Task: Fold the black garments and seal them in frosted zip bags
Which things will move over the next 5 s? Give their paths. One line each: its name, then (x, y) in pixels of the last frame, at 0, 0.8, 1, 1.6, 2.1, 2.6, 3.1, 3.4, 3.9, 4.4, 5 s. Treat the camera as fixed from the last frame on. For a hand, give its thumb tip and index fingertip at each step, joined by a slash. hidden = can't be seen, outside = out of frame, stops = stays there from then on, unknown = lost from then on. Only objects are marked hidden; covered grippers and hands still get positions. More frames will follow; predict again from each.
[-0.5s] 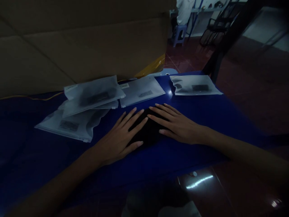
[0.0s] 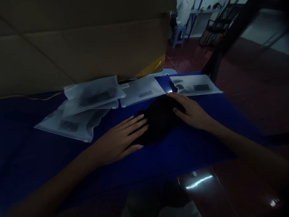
black garment: (158, 121) (151, 124) (148, 125) (157, 113) (149, 131) (151, 132) (147, 136) (148, 138) (151, 131) (151, 132) (153, 125)
frosted zip bag: (141, 90) (141, 90) (141, 90) (141, 90) (144, 101) (145, 101) (154, 105) (149, 105) (150, 108) (148, 108) (152, 110)
left hand: (143, 148)/(152, 126) (147, 150)/(152, 132) (148, 150)/(153, 133) (135, 122)/(133, 106) (130, 119)/(132, 114) (127, 121)/(135, 118) (132, 126)/(137, 120) (134, 125)/(139, 121) (136, 128)/(140, 127) (136, 129)/(140, 128) (139, 132)/(145, 129)
right hand: (173, 109)/(166, 95) (165, 133)/(156, 121) (160, 153)/(153, 139) (172, 116)/(158, 109) (165, 137)/(152, 132) (167, 133)/(153, 131) (162, 136)/(152, 134) (162, 134)/(150, 131) (170, 121)/(155, 116) (166, 125)/(152, 126) (167, 120)/(159, 114)

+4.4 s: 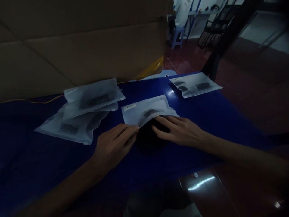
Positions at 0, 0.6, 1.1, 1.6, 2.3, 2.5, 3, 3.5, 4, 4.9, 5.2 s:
black garment: (150, 134) (153, 127) (149, 126) (152, 121) (151, 120) (151, 120) (157, 122) (155, 118) (145, 111) (149, 130) (150, 133)
frosted zip bag: (147, 110) (151, 112) (151, 113) (153, 115) (152, 117) (152, 116) (159, 119) (157, 116) (146, 109) (150, 129) (151, 131)
left hand: (135, 130)/(140, 130) (138, 134)/(144, 131) (134, 132)/(148, 116) (135, 133)/(148, 120) (136, 135)/(149, 126) (135, 133)/(146, 131) (146, 148)/(155, 146) (139, 139)/(147, 137) (124, 125)/(129, 125) (132, 150)/(137, 141) (148, 160)/(149, 122)
right hand: (166, 126)/(151, 127) (166, 121)/(158, 116) (160, 134)/(149, 133) (162, 129)/(151, 125) (162, 125)/(156, 124) (159, 132)/(155, 128) (156, 156)/(154, 153) (161, 139)/(161, 139) (175, 112)/(174, 117) (174, 145)/(172, 143) (159, 151)/(149, 120)

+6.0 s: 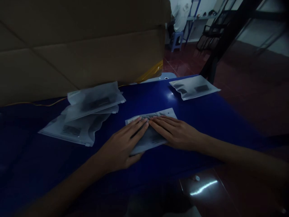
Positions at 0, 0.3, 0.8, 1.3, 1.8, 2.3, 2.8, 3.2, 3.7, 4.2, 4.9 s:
black garment: (150, 135) (150, 132) (174, 100) hidden hidden hidden hidden hidden hidden hidden hidden
frosted zip bag: (151, 131) (151, 128) (176, 98) (200, 83) (202, 84) stops
frosted zip bag: (95, 101) (95, 101) (95, 101) (96, 99) (109, 99) (139, 109) (140, 117) (142, 119) (142, 118) (141, 117) (146, 108)
black garment: hidden hidden hidden (98, 101) (109, 102) (141, 111) (140, 120) (142, 122) (142, 121) (141, 121) (146, 110)
left hand: (142, 150)/(150, 125) (145, 147)/(149, 123) (144, 140)/(141, 112) (122, 123)/(120, 104) (126, 125)/(124, 108) (141, 138)/(144, 123) (143, 141)/(152, 140) (152, 150)/(156, 151) (151, 148)/(155, 149) (143, 139)/(150, 140) (124, 123)/(123, 126)
right hand: (157, 139)/(149, 123) (160, 133)/(152, 127) (186, 103)/(175, 96) (203, 85)/(196, 80) (176, 108)/(168, 93) (168, 120)/(165, 121) (161, 140)/(163, 142) (158, 151)/(163, 153) (157, 147)/(162, 151) (160, 145)/(164, 148) (174, 116)/(176, 120)

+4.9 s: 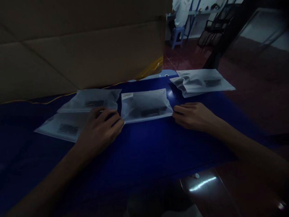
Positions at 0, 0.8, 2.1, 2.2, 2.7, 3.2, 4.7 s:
frosted zip bag: (146, 105) (145, 106) (147, 110) (148, 111) (151, 113) (155, 89) (155, 89)
black garment: (146, 108) (146, 109) (147, 121) (148, 126) (151, 156) (147, 124) (149, 126)
left hand: (122, 121)/(122, 124) (127, 121)/(131, 120) (136, 128)/(141, 115) (135, 128)/(140, 117) (133, 123)/(134, 114) (134, 125)/(137, 111) (141, 136)/(137, 124)
right hand: (175, 114)/(177, 118) (164, 132)/(155, 129) (151, 130)/(151, 126) (152, 134)/(153, 133) (156, 172)/(154, 166) (153, 139)/(151, 127) (162, 109)/(160, 103)

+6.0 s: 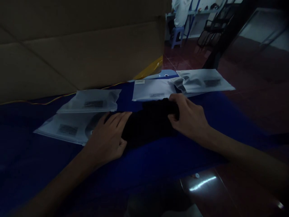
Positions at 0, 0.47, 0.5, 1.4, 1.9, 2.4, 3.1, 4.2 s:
black garment: (148, 123) (145, 122) (145, 122) (146, 121) (148, 123) (154, 159) (150, 136) (149, 134)
left hand: (122, 136)/(133, 113) (116, 133)/(130, 111) (116, 133)/(130, 112) (116, 120)/(121, 108) (115, 136)/(112, 135) (123, 161)/(131, 156) (138, 157)/(144, 125) unknown
right hand: (173, 113)/(167, 100) (174, 114)/(155, 105) (172, 117)/(152, 110) (172, 109)/(167, 100) (179, 123)/(178, 115) (193, 150)/(178, 150) (160, 134)/(150, 113) (163, 135)/(151, 114)

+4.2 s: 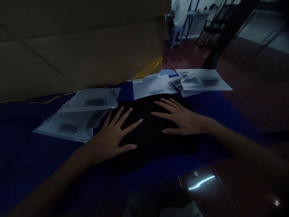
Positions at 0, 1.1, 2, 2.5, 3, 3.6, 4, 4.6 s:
black garment: (149, 133) (150, 131) (149, 125) (148, 124) (151, 122) stops
right hand: (162, 134)/(151, 113) (173, 140)/(164, 127) (172, 123)/(173, 125) (171, 102)/(170, 100) (171, 106)/(163, 103) (163, 114)/(156, 101) (165, 112)/(158, 100) (167, 107)/(165, 98)

